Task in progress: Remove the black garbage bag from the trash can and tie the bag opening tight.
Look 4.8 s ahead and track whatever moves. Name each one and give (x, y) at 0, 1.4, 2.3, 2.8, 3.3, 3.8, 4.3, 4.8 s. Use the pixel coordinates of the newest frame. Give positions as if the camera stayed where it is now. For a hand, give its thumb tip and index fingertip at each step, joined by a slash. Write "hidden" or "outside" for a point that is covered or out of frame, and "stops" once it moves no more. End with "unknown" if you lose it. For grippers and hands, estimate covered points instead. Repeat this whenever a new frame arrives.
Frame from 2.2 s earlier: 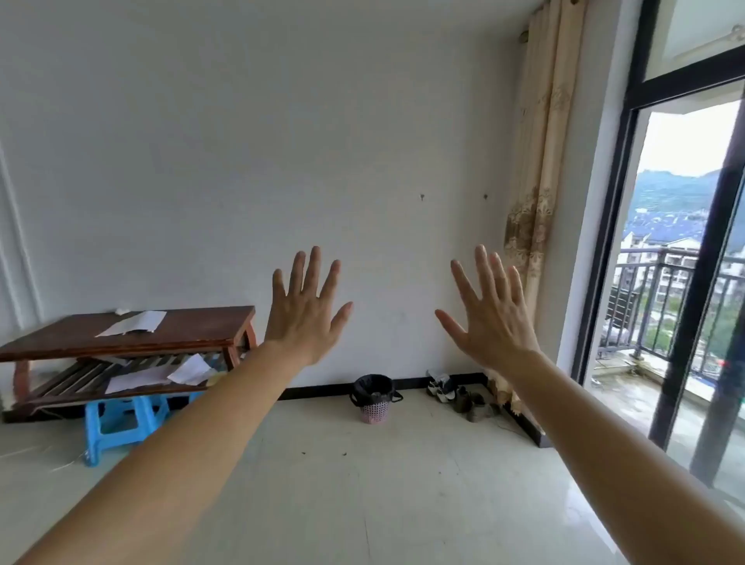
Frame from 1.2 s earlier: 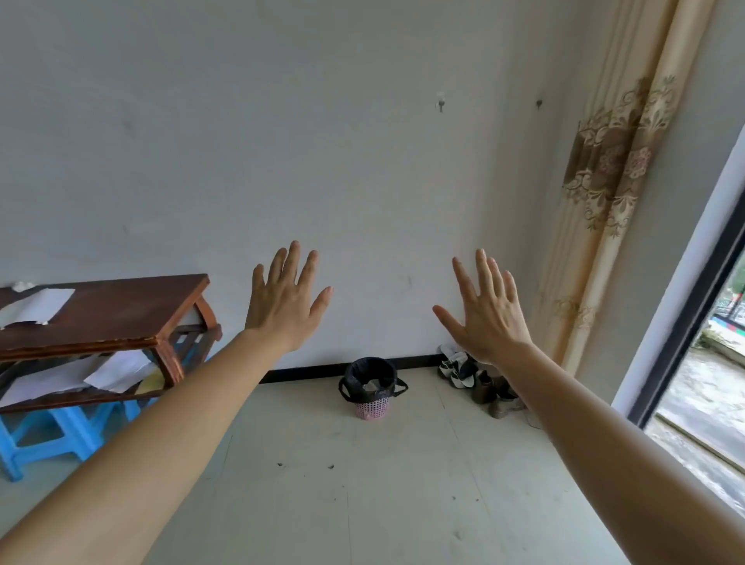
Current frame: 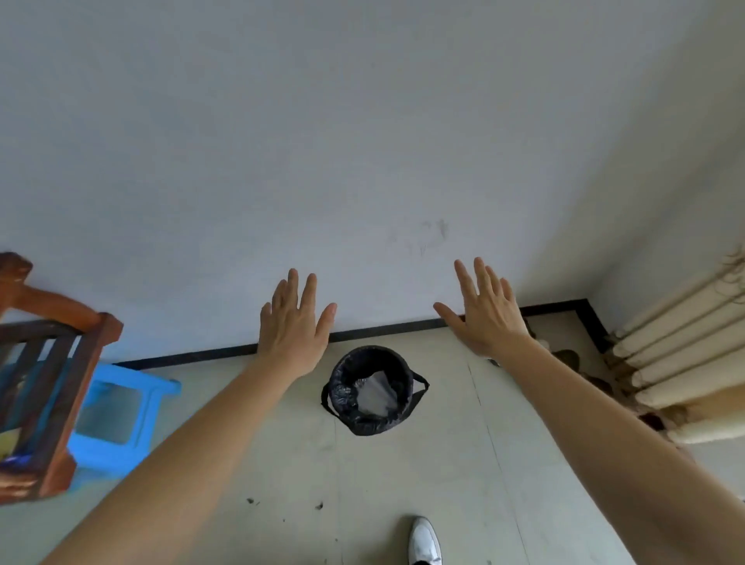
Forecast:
black plastic garbage bag: (371, 390) (367, 395) (388, 386) (363, 365) (266, 374) (271, 433) (293, 448) (295, 451)
left hand: (330, 303)/(308, 273) (346, 404)/(346, 399) (352, 369)/(351, 385) (314, 336)/(313, 344) (229, 350)/(213, 348) (230, 426)/(228, 423) (240, 490)/(226, 478) (300, 474)/(274, 442)
right hand: (440, 301)/(464, 258) (401, 404)/(406, 410) (432, 359)/(433, 357) (394, 325)/(398, 326) (319, 337)/(326, 348) (309, 414)/(321, 413) (314, 454)/(351, 432) (332, 449)/(334, 450)

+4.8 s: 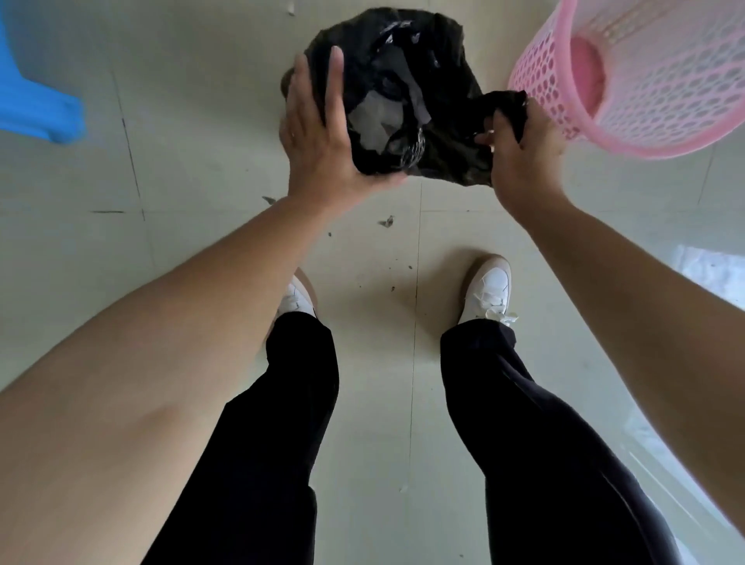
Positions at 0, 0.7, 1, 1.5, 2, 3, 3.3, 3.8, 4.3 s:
black plastic garbage bag: (396, 102) (383, 3) (372, 12) (354, 4) outside (384, 67) (386, 64) (361, 37) (336, 14)
left hand: (417, 164)/(334, 69) outside outside outside outside outside outside outside outside
right hand: (503, 112)/(496, 116) outside outside outside outside outside outside outside outside

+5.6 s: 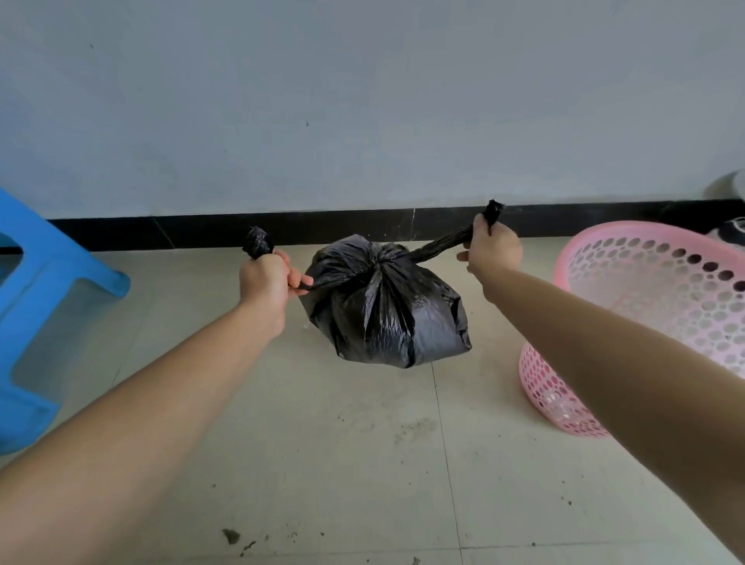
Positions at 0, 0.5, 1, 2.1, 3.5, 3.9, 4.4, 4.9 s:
black plastic garbage bag: (387, 303) (392, 331) (388, 307) (387, 299) (398, 357) (395, 372) (401, 323) (365, 300)
left hand: (279, 280)/(287, 263) (363, 323)/(349, 324) (334, 253)/(333, 272) (336, 222)/(347, 239) (368, 270)/(360, 292) (372, 268)/(396, 287) (350, 237)/(353, 256) (364, 258)/(325, 261)
right hand: (480, 213)/(467, 238) (404, 274)/(416, 300) (389, 246)/(401, 253) (405, 227)/(403, 236) (374, 295)/(378, 298) (402, 207)/(389, 226) (416, 195)/(427, 214) (397, 261)/(396, 253)

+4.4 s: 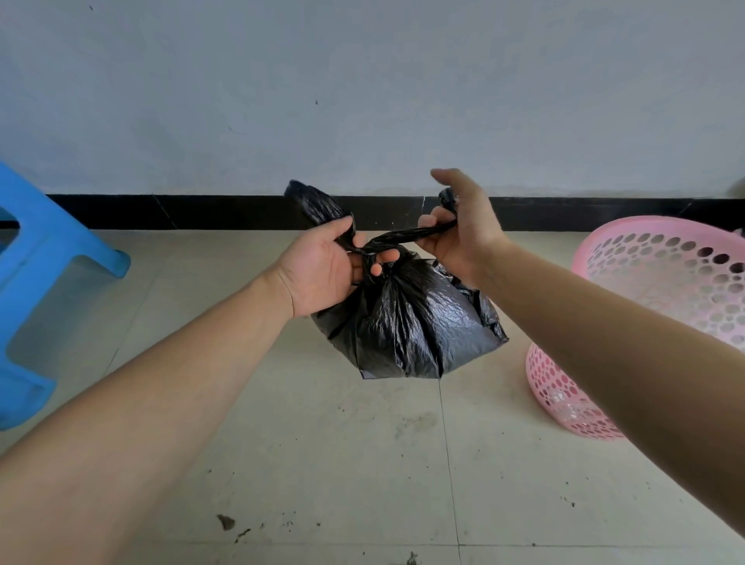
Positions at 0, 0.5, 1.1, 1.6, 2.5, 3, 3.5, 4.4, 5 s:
black plastic garbage bag: (407, 315) (370, 289) (383, 332) (401, 334) (392, 338) (397, 343) (404, 334) (374, 302) (388, 357)
left hand: (357, 222)/(360, 242) (371, 245)/(331, 246) (367, 293)/(338, 272) (362, 273)/(358, 266) (358, 245)/(357, 264) (361, 252)/(372, 258) (348, 226)/(372, 246) (352, 273)/(307, 252) (361, 286)/(349, 274)
right hand: (429, 179)/(439, 201) (406, 249)/(405, 241) (394, 303)/(378, 276) (392, 299)/(389, 285) (389, 298)/(388, 283) (413, 223)/(404, 227) (420, 226)/(408, 227) (404, 276)/(404, 280) (375, 312)/(379, 304)

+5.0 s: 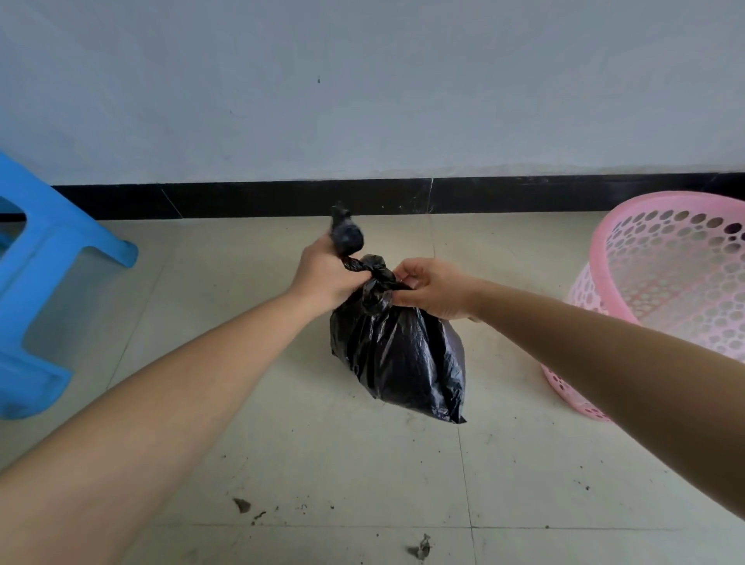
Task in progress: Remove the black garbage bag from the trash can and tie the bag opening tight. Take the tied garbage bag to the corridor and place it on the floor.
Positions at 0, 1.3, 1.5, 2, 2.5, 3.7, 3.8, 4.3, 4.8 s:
black plastic garbage bag: (398, 344) (386, 330) (387, 328) (396, 328) (394, 322) hidden hidden hidden hidden
left hand: (370, 271)/(357, 260) (371, 272)/(347, 257) (375, 256)/(353, 246) (377, 275)/(364, 265) (372, 279)/(368, 290) unknown
right hand: (384, 298)/(388, 290) (392, 266)/(381, 253) (395, 253)/(396, 255) (442, 265)/(445, 264) (415, 289)/(430, 274) unknown

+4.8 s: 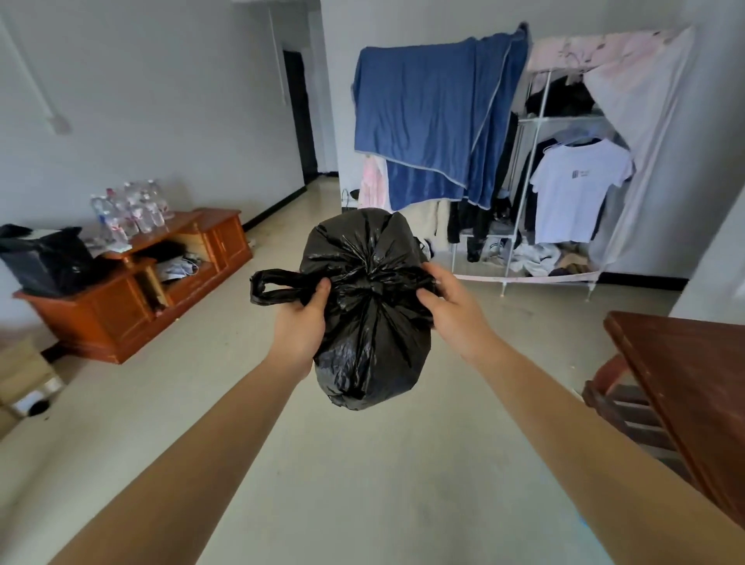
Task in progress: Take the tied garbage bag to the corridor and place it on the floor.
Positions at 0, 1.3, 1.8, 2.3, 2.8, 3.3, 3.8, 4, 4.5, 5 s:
black plastic garbage bag: (367, 308) (303, 156) (285, 145) (286, 134) (283, 128) (279, 123) (288, 122) (288, 120) (290, 120) (298, 133)
left hand: (327, 278)/(327, 280) (289, 146)/(289, 148) (273, 138)/(273, 140) (277, 128)/(278, 129) (275, 123)/(276, 122) (273, 118)/(273, 118) (283, 117)/(283, 117) (283, 115)/(283, 116) (285, 116)/(286, 116) (295, 129)/(295, 130)
right hand: (418, 291)/(416, 264) (314, 150)/(316, 143) (293, 139)/(293, 134) (294, 130)/(295, 127) (289, 124)/(290, 122) (285, 121)/(286, 118) (294, 121)/(294, 117) (293, 119)/(294, 115) (296, 120)/(296, 116) (304, 134)/(304, 132)

